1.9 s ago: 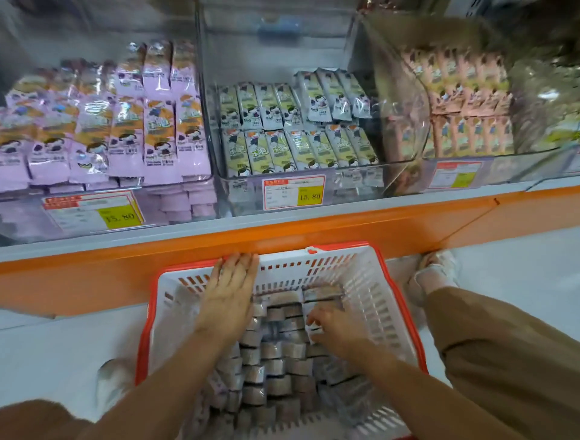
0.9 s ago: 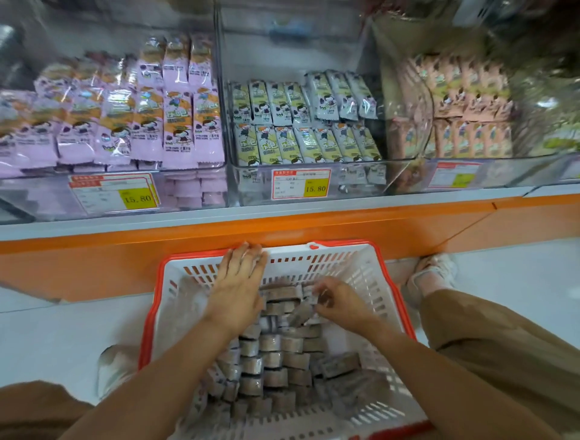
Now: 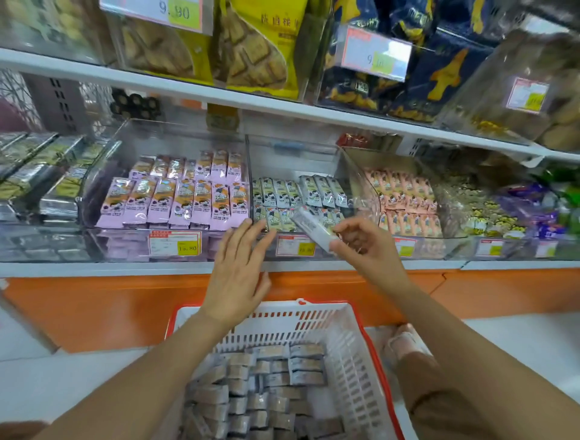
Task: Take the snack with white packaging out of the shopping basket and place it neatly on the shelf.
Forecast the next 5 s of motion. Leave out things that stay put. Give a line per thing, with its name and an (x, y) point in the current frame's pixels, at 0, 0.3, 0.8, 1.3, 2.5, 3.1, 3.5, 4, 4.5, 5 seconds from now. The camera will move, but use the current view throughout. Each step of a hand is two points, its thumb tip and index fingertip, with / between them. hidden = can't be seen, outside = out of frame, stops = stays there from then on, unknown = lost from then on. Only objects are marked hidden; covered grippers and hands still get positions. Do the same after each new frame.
white snack packet: (314, 229) (308, 190) (294, 185) stops
white snack packet: (308, 378) (308, 378) (308, 378) (308, 378) (306, 378) (296, 352) (292, 317) (294, 294) (300, 188) (281, 187)
left hand: (265, 268)/(269, 227) (255, 275)/(264, 227) (260, 261)/(267, 222) (260, 264)/(267, 225) (247, 344)/(257, 303) (248, 352)/(256, 308) (280, 322)/(279, 305) (283, 288)/(285, 277) (250, 263)/(256, 214) (248, 252)/(259, 219)
right hand: (330, 244)/(334, 231) (315, 195)/(319, 190) (291, 189)/(297, 183) (293, 196)/(291, 188) (303, 415)/(297, 389) (297, 351)/(294, 332) (303, 319)/(302, 303) (311, 296)/(302, 280) (312, 199)/(310, 187) (277, 189)/(284, 183)

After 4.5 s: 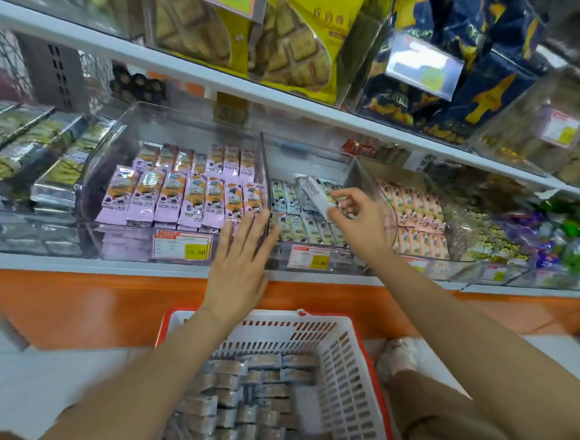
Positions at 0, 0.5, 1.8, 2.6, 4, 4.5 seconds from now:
white snack packet: (317, 197) (291, 191) stops
white snack packet: (297, 376) (297, 376) hidden (299, 374) (330, 214) (290, 188)
left hand: (258, 271)/(271, 221) (258, 259)/(273, 226) (238, 360)/(248, 314) (237, 353)/(250, 314) (277, 260)/(278, 219) (264, 260)/(273, 220)
right hand: (330, 210)/(329, 197) (289, 194)/(296, 188) (292, 363)/(289, 352) (288, 374)/(284, 355) (348, 221)/(349, 216) (284, 183)/(290, 179)

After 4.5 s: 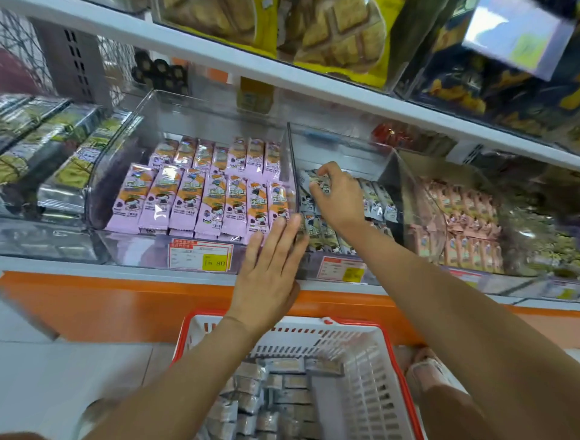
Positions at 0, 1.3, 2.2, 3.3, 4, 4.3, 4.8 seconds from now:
white snack packet: hidden hidden (293, 402) (337, 316) (397, 238) (388, 235) (390, 236)
left hand: (289, 270)/(301, 226) (262, 374)/(273, 322) (258, 362)/(273, 320) (326, 320)/(318, 310) (326, 290)/(336, 250) (323, 287)/(337, 248) (318, 298)/(334, 260)
right hand: (313, 181)/(319, 176) (311, 358)/(309, 349) (302, 391)/(298, 391) (348, 342)/(358, 320) (416, 239)/(421, 239) (401, 234)/(404, 236) (388, 236)/(385, 234)

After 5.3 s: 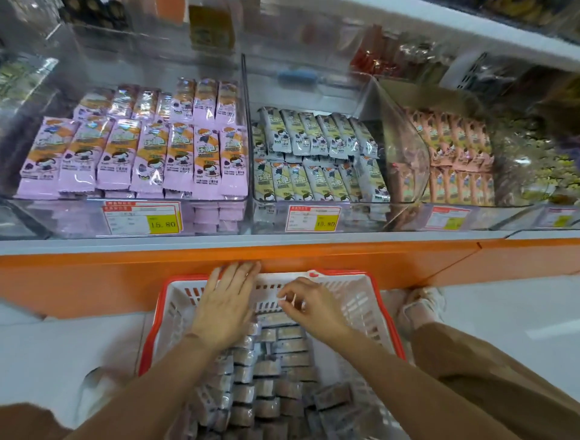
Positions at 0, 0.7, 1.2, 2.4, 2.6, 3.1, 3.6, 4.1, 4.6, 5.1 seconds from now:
white snack packet: hidden (273, 336) (278, 311) (294, 143) (271, 128) (272, 121) (258, 129) stops
left hand: (243, 310)/(250, 265) (240, 306)/(247, 277) (252, 308)/(259, 277) (262, 227)/(254, 175) (252, 231)/(251, 181) (252, 230)/(255, 181) (271, 277)/(282, 247) (247, 320)/(258, 273) (250, 311)/(254, 278) (250, 313)/(257, 276)
right hand: (280, 299)/(279, 296) (272, 337)/(272, 325) (278, 305)/(278, 296) (305, 157)/(313, 147) (271, 129)/(280, 121) (260, 127)/(260, 125) (298, 173)/(294, 168) (289, 309)/(287, 305) (287, 326)/(288, 304) (289, 332)/(289, 315)

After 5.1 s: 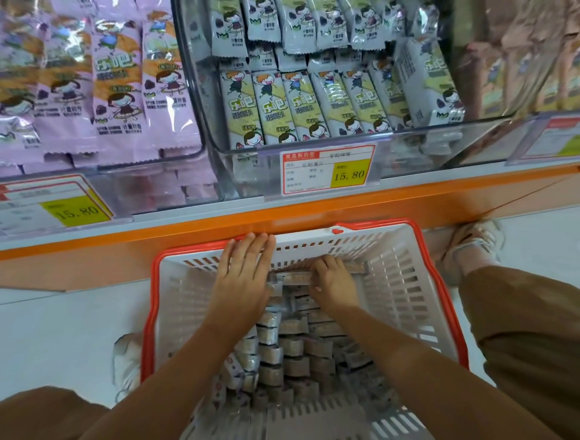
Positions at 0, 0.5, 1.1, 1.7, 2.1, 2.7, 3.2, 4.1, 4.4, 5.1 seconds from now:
white snack packet: (295, 278) (307, 271) (363, 261) (434, 20) (403, 75) (412, 79) stops
white snack packet: hidden hidden hidden hidden hidden hidden hidden (317, 321) (322, 273) (352, 244)
left hand: (263, 282)/(266, 239) (309, 280)/(306, 242) (333, 253)/(324, 246) (310, 210)/(315, 140) (309, 210)/(317, 135) (308, 258)/(325, 205) (261, 286)/(262, 236) (260, 292)/(263, 241) (310, 294)/(318, 250) (339, 248)/(332, 230)
right hand: (313, 289)/(312, 271) (311, 262)/(319, 244) (365, 280)/(377, 252) (429, 53)/(446, 14) (408, 83)/(417, 65) (383, 139)/(384, 129) (312, 286)/(312, 273) (324, 305)/(321, 305) (342, 268)/(337, 264) (364, 283)/(376, 247)

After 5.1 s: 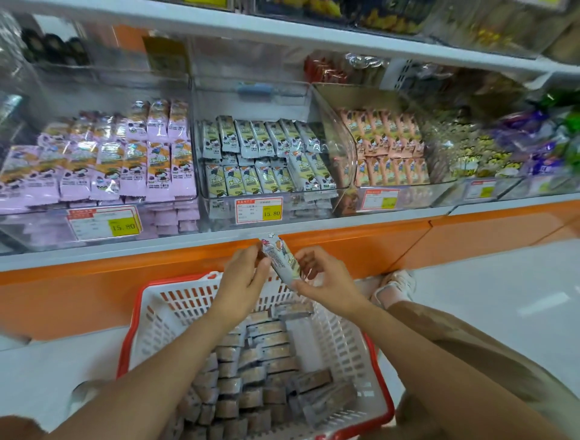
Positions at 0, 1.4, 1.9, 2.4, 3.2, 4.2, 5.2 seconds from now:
white snack packet: (282, 260) (287, 172) (287, 172) (287, 172) (287, 172) (287, 172) hidden
white snack packet: hidden hidden hidden (257, 349) (256, 312) (276, 201) (264, 171)
left hand: (270, 256)/(270, 253) (249, 269)/(258, 237) (224, 317)/(232, 275) (230, 304)/(234, 274) (237, 298)/(245, 278) (240, 241)/(239, 203) (227, 247)/(234, 195)
right hand: (288, 282)/(295, 259) (282, 199)/(277, 192) (268, 315)/(267, 307) (255, 353)/(252, 341) (256, 300)/(261, 297) (280, 228)/(292, 204) (261, 179)/(274, 179)

